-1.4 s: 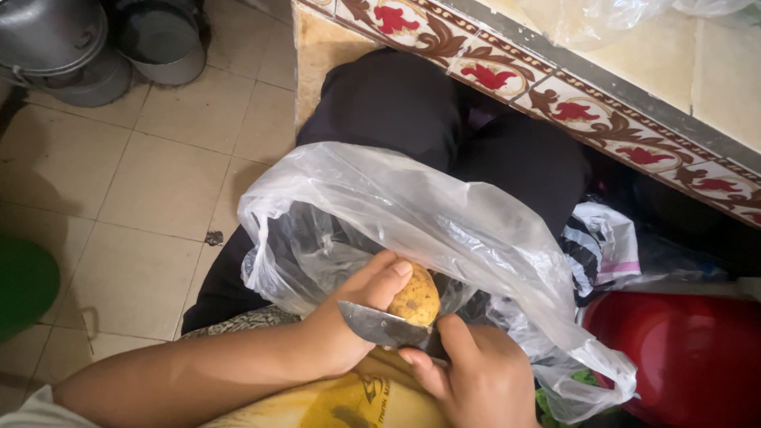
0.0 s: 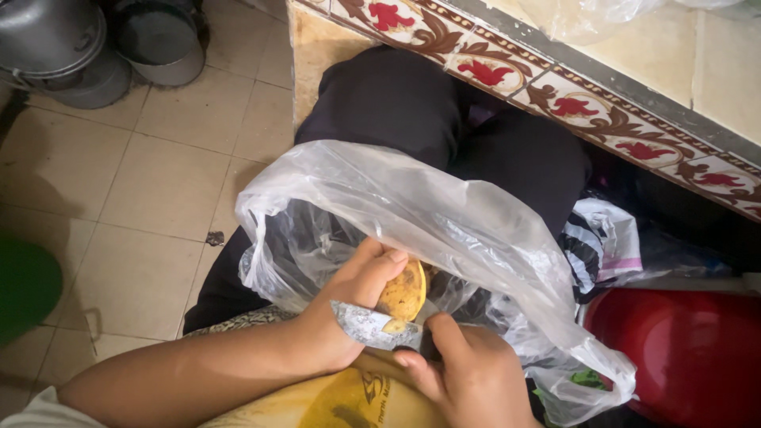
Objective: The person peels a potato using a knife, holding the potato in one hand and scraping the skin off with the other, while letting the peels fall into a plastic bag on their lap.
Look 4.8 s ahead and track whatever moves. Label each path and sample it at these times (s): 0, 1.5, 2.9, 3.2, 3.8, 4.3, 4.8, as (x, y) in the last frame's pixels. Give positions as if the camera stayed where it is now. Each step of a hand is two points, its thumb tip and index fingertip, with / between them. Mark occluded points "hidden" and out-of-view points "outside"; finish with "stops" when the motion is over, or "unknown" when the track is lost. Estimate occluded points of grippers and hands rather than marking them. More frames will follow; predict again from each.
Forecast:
yellow potato: (403, 292) (408, 292) (416, 316) (392, 299) (386, 282) (400, 283) (402, 288)
kitchen knife with a dark handle: (383, 331) (387, 335) (401, 332) (453, 286) (470, 307) (397, 330) (396, 330)
left hand: (390, 257)/(416, 256) (400, 267)/(422, 263) (409, 290)/(431, 297) (384, 260)/(409, 265) (370, 235)/(402, 248) (379, 238)/(409, 251) (382, 246)/(421, 255)
right hand: (401, 356)/(435, 333) (400, 360)/(442, 341) (419, 362)/(450, 335) (457, 316)/(495, 300) (474, 325)/(514, 300) (411, 356)/(439, 320) (409, 355)/(443, 326)

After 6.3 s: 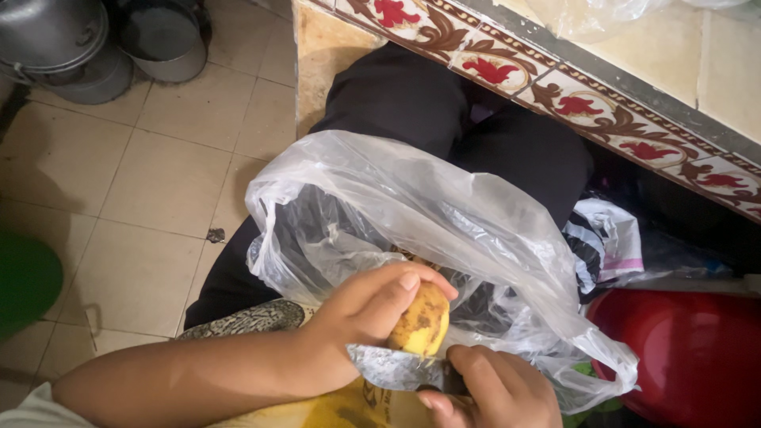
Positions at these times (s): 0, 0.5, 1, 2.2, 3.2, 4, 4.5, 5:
yellow potato: (420, 320) (426, 317) (419, 310) (419, 344) (411, 308) (411, 307) (404, 318) (409, 343)
kitchen knife with a dark handle: (402, 370) (405, 357) (413, 352) (441, 328) (413, 340) (408, 330) (415, 330) (457, 306)
left hand: (411, 277)/(448, 298) (417, 290)/(450, 295) (400, 280)/(444, 290) (431, 305)/(460, 299) (402, 268)/(433, 296) (400, 288)/(423, 288) (389, 283)/(418, 287) (406, 299)/(431, 312)
right hand: (419, 394)/(455, 357) (421, 385)/(454, 351) (429, 379)/(456, 343) (459, 360)/(484, 329) (418, 365)/(447, 332) (411, 360)/(444, 329) (421, 358)/(453, 330) (482, 327)/(479, 318)

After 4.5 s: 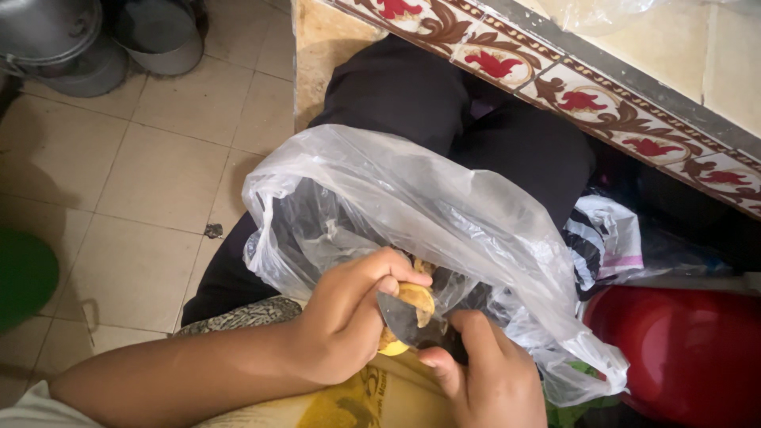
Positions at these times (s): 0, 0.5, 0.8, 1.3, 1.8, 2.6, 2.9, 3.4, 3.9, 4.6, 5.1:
yellow potato: (404, 314) (409, 339) (404, 340) (396, 309) (393, 332) (400, 326) (396, 297) (389, 263) (392, 266) (403, 269) (412, 282)
kitchen knife with a dark handle: (415, 326) (457, 302) (453, 309) (412, 344) (428, 339) (438, 325) (431, 332) (456, 290) (559, 298) (386, 340) (382, 329)
left hand: (389, 278)/(418, 282) (407, 294)/(431, 308) (402, 294)/(421, 311) (382, 266)/(413, 289) (395, 285)/(421, 306) (395, 279)/(418, 298) (372, 260)/(408, 263) (363, 228)/(409, 227) (370, 232)/(425, 227) (386, 249)/(432, 230) (387, 236)/(436, 259)
right hand: (421, 354)/(454, 325) (483, 322)/(480, 314) (483, 313)/(472, 321) (422, 368)/(441, 335) (434, 361)/(457, 332) (451, 346)/(467, 319) (445, 363)/(455, 328) (464, 315)/(467, 280) (566, 324)/(524, 274) (426, 377)/(443, 332) (425, 361)/(450, 330)

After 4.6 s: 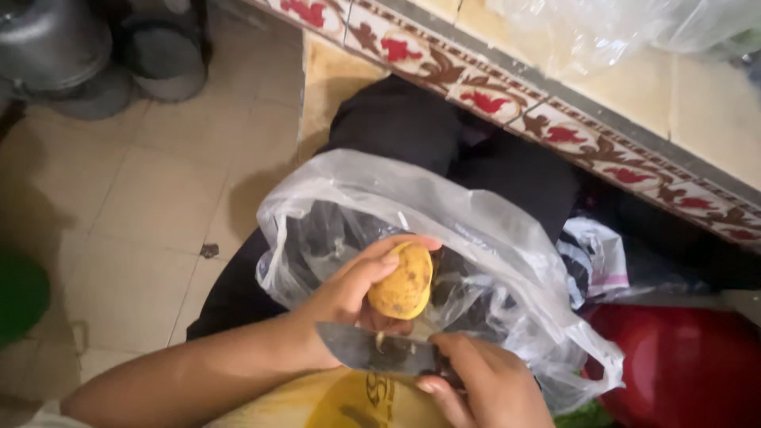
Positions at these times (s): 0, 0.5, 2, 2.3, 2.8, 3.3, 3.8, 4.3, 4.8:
yellow potato: (401, 281) (408, 294) (405, 296) (410, 305) (415, 299) (416, 304) (423, 312) (409, 296) (410, 298)
kitchen knife with a dark handle: (383, 351) (379, 340) (379, 334) (373, 333) (377, 333) (365, 329) (386, 323) (378, 337) (377, 340)
left hand: (385, 261)/(428, 245) (386, 250)/(431, 272) (389, 268)/(420, 271) (400, 283)/(426, 285) (401, 282)/(433, 282) (405, 273)/(444, 282) (414, 291)/(451, 294) (392, 269)/(434, 271) (396, 274)/(436, 272)
right hand: (422, 387)/(438, 344) (420, 371)/(444, 341) (418, 367)/(444, 343) (410, 369)/(438, 340) (415, 371)/(442, 342) (406, 366)/(434, 332) (421, 365)/(449, 334) (421, 372)/(461, 332) (414, 369)/(444, 331)

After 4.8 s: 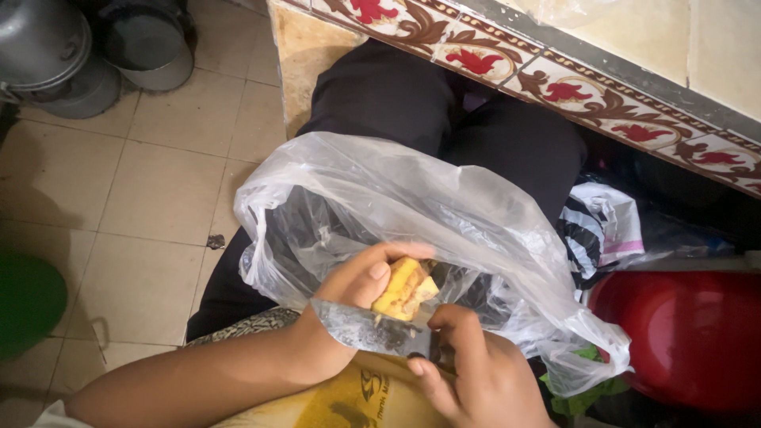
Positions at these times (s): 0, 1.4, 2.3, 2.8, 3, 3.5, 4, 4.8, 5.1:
yellow potato: (401, 290) (412, 316) (406, 301) (403, 306) (391, 308) (400, 346) (399, 320) (377, 283) (381, 285)
kitchen knife with a dark handle: (375, 332) (405, 313) (374, 329) (376, 324) (377, 333) (399, 314) (450, 294) (370, 343) (368, 333)
left hand: (383, 266)/(429, 260) (409, 294)/(439, 278) (386, 284)/(428, 288) (387, 297)/(428, 291) (370, 300)/(419, 287) (402, 330)/(446, 311) (393, 295)/(425, 291) (360, 238)/(408, 263) (357, 245)/(405, 266)
right hand: (415, 360)/(444, 318) (435, 347)/(451, 314) (411, 359)/(437, 328) (417, 358)/(443, 332) (415, 366)/(441, 335) (431, 356)/(450, 328) (478, 318)/(465, 313) (407, 364)/(427, 325) (402, 359)/(431, 335)

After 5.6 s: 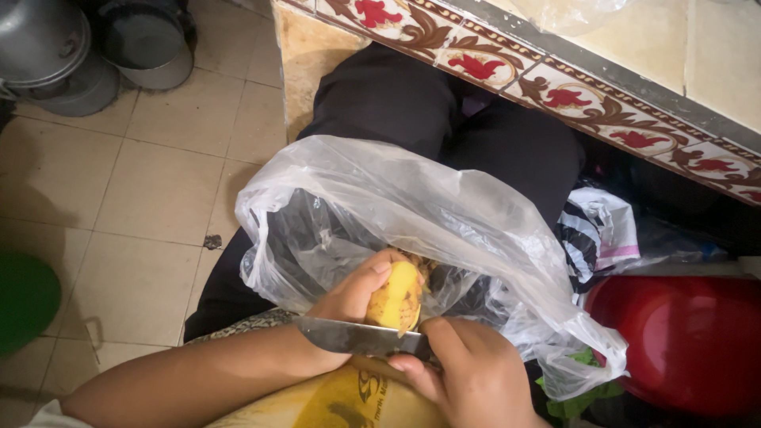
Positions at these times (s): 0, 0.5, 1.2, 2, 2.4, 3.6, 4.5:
yellow potato: (395, 297) (401, 299) (413, 304) (406, 286) (411, 289) (403, 316) (408, 290)
kitchen knife with a dark handle: (364, 339) (371, 337) (379, 342) (373, 316) (377, 319) (425, 291) (391, 321)
left hand: (381, 265)/(414, 283) (391, 271)/(421, 287) (403, 282)/(434, 293) (393, 252)/(433, 271) (399, 260)/(437, 276) (407, 300)/(436, 286) (392, 257)/(435, 274)
right hand: (395, 362)/(428, 332) (402, 366)/(434, 334) (413, 369)/(436, 328) (404, 351)/(438, 324) (408, 350)/(441, 327) (455, 329)/(470, 311) (421, 353)/(436, 333)

